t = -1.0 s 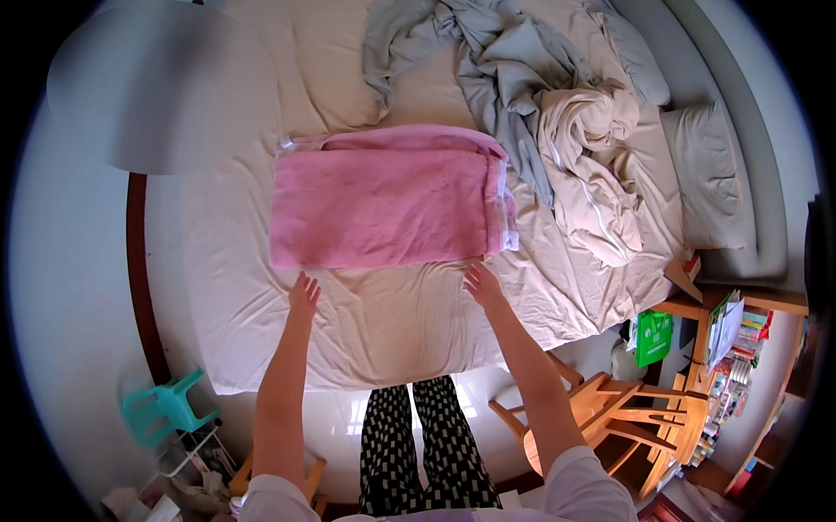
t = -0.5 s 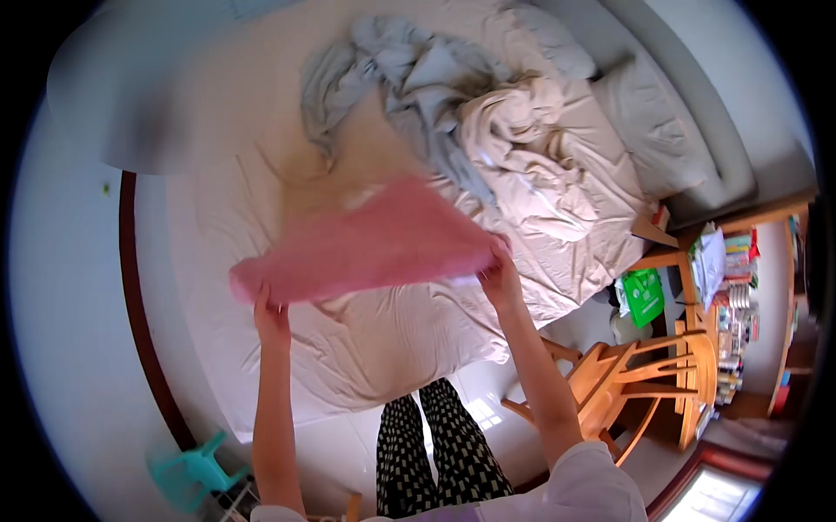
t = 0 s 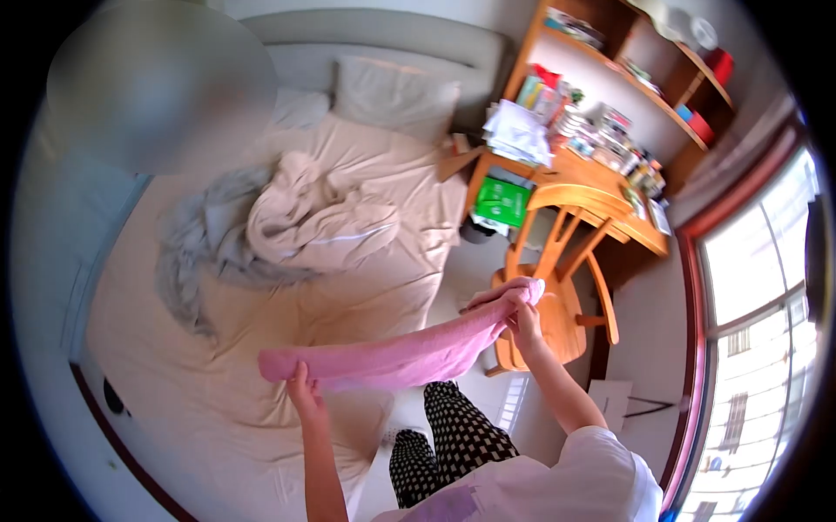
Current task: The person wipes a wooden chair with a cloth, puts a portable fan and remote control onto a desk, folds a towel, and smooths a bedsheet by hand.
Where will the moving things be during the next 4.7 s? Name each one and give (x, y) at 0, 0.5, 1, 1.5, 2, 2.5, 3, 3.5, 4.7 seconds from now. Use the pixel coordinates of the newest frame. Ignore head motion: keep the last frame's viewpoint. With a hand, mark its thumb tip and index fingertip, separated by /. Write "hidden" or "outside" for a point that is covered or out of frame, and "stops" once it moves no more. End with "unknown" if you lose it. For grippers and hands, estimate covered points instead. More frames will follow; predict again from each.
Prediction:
pink towel: (405, 355) (547, 246) (575, 205) (561, 209) (536, 217) (518, 256) (522, 306) (528, 334) (528, 334)
wooden chair: (549, 290) (549, 290) (549, 290) (549, 290) (544, 289) (547, 307) (552, 306) (543, 301) (505, 322)
left hand: (301, 365)/(296, 358) (545, 168)/(532, 162) (581, 177)/(571, 165) (543, 190)/(552, 174) (530, 219)/(526, 203) (521, 297)/(513, 286) (490, 285)/(488, 278) (443, 289)/(441, 286) (337, 513)/(332, 512)
right hand: (512, 297)/(510, 296) (631, 276)/(629, 281) (623, 248)/(618, 248) (575, 201)/(574, 194) (529, 202)/(527, 198) (519, 257)/(515, 251) (530, 303)/(527, 299) (514, 257)/(501, 233) (363, 439)/(356, 435)

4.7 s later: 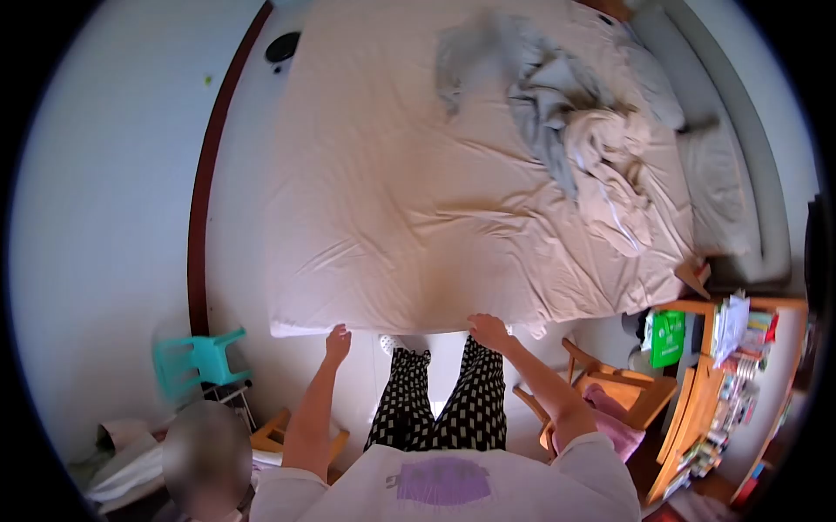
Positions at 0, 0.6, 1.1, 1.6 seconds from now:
beige bedsheet: (444, 189) (444, 189) (397, 199) (380, 196)
left hand: (349, 332)/(343, 325) (296, 307)/(280, 293) (278, 310)/(279, 306) (273, 321)/(273, 320)
right hand: (473, 331)/(469, 320) (382, 294)/(386, 278) (362, 309)/(363, 309) (355, 322)/(355, 319)

